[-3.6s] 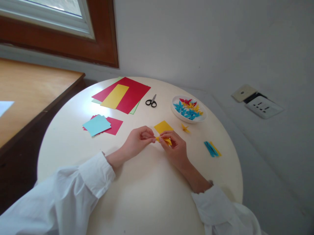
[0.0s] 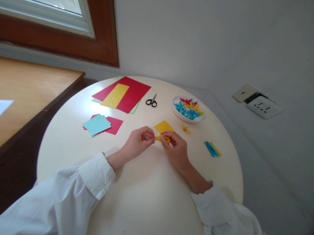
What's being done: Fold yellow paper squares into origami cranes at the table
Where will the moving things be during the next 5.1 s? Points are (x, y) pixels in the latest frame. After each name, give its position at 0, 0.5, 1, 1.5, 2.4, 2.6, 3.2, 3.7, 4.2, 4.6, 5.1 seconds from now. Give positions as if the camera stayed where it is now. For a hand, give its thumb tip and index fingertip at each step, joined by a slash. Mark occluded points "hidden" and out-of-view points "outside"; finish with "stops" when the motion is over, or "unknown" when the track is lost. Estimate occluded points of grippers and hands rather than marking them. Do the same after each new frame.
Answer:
yellow origami crane: (162, 138) (162, 138) (162, 137) (162, 140) (161, 140) (159, 139) (157, 139) (156, 139) stops
left hand: (155, 141)/(154, 138) (155, 140)/(154, 139) (150, 140)/(155, 137) (157, 139)/(156, 142) (158, 141)/(159, 143) (156, 139)/(156, 142) (157, 140)/(156, 144) (156, 140)/(155, 144) (156, 138)/(156, 133) (153, 136)/(155, 136) (153, 135)/(155, 134)

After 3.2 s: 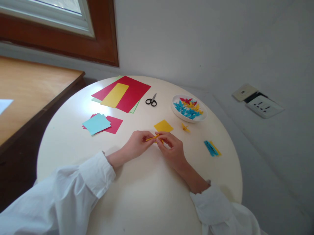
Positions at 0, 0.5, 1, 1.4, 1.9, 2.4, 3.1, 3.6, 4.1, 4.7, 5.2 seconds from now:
yellow origami crane: (156, 138) (155, 139) (154, 136) (154, 137) (154, 138) (156, 139) (152, 137) stops
left hand: (156, 139)/(155, 143) (155, 139)/(155, 143) (156, 138)/(155, 133) (153, 135)/(155, 136) (152, 134)/(155, 134) (158, 139)/(157, 138) (156, 138)/(155, 138) (156, 136)/(155, 136) (156, 136)/(153, 137) stops
right hand: (158, 140)/(156, 140) (159, 138)/(157, 139) (160, 136)/(159, 136) (159, 136)/(158, 135) (160, 138)/(158, 136) (164, 138)/(160, 137) (160, 139)/(158, 137) stops

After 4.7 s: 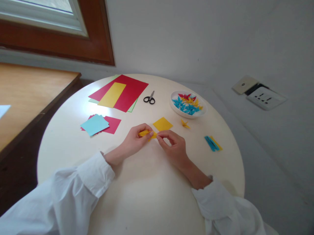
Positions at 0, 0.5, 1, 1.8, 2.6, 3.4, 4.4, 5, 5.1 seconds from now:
left hand: (154, 133)/(152, 135) (154, 134)/(151, 134) (155, 135)/(151, 137) (154, 136)/(148, 138) (153, 136)/(148, 137) (153, 136)/(148, 137) (152, 134)/(149, 131) stops

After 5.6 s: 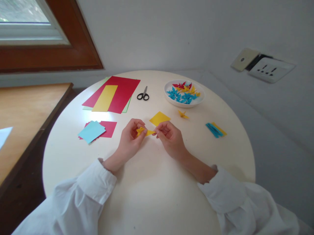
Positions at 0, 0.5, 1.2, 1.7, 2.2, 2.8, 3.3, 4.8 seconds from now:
yellow origami crane: (145, 132) (145, 133) (150, 129) (151, 131) (151, 132) (152, 131) stops
left hand: (148, 129)/(144, 127) (149, 132)/(146, 129) (147, 131)/(145, 126) (147, 134)/(147, 130) (149, 134)/(148, 132) (145, 129)/(144, 133) (151, 131)/(152, 136) (153, 131)/(154, 133)
right hand: (155, 130)/(158, 130) (152, 134)/(157, 131) (155, 129)/(159, 127) (154, 132)/(157, 127) (154, 132)/(155, 126) (155, 131)/(153, 128) (155, 132)/(152, 129) (158, 132)/(152, 133)

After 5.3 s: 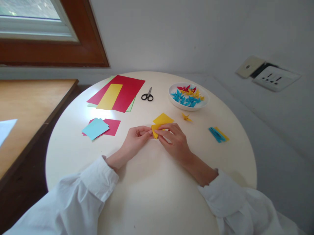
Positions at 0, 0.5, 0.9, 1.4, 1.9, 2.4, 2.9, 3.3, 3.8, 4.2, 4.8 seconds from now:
left hand: (156, 132)/(157, 133) (155, 131)/(153, 132) (153, 134)/(154, 133) (153, 133)/(155, 134) (152, 133)/(153, 134) (151, 133)/(154, 133) (151, 133)/(152, 135) (151, 133)/(152, 134) (150, 133)/(152, 135) (151, 134)/(150, 136) (150, 129)/(149, 132)
right hand: (160, 133)/(153, 133) (161, 133)/(152, 133) (160, 131)/(159, 127) (159, 132)/(157, 132) (158, 132)/(157, 134) (158, 133)/(157, 134) (157, 133)/(157, 135) (157, 133)/(156, 134) (158, 133)/(156, 135) (156, 133)/(155, 135) (160, 129)/(159, 135)

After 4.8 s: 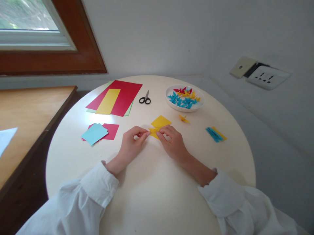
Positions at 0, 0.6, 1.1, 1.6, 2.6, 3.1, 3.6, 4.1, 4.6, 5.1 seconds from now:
yellow origami crane: (154, 133) (154, 132) (155, 132) (156, 133) (154, 130) (154, 130) (149, 127) (142, 130) (141, 135) (147, 136)
left hand: (149, 132)/(148, 135) (148, 132)/(147, 137) (149, 136)/(153, 131) (147, 135)/(149, 133) (149, 130)/(147, 133) (152, 134)/(152, 133) (146, 129)/(146, 129) (140, 132)/(141, 130) (140, 137)/(140, 135) (145, 138)/(146, 134)
right hand: (158, 132)/(158, 137) (158, 132)/(159, 137) (160, 130)/(160, 136) (160, 129)/(162, 134) (159, 130)/(157, 129) (157, 132)/(155, 131) (160, 128)/(162, 129) (162, 133)/(165, 135) (158, 132)/(163, 134) (169, 126)/(168, 133)

